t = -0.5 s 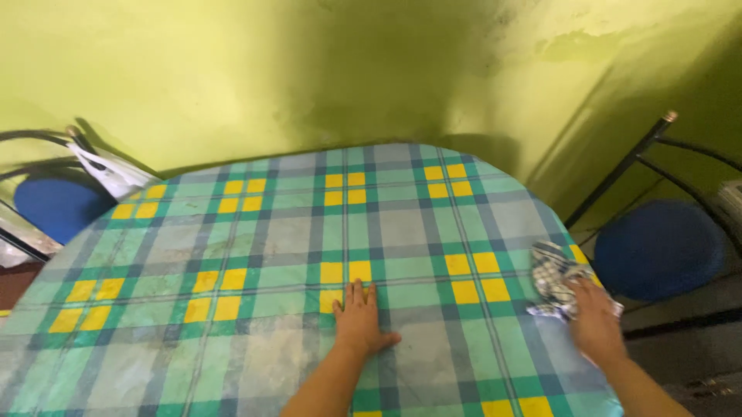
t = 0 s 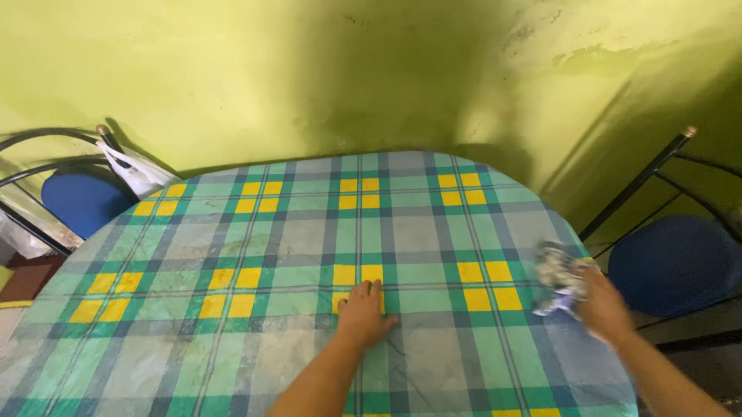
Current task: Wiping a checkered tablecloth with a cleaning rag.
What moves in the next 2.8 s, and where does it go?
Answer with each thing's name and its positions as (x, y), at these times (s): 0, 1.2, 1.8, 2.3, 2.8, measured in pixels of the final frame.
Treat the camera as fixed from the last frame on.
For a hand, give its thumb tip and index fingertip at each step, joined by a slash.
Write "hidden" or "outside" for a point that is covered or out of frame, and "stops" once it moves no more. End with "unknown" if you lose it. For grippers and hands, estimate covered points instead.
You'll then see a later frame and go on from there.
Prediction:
black and white checkered rag: (561, 280) (412, 292) (409, 321) (392, 253) (423, 223)
left hand: (394, 323)/(375, 279) (387, 337)/(372, 292) (392, 351)/(366, 290) (391, 347)/(364, 284) (390, 344)/(364, 283)
right hand: (575, 304)/(572, 271) (429, 313)/(412, 286) (431, 345)/(405, 310) (409, 270)/(392, 243) (437, 241)/(429, 215)

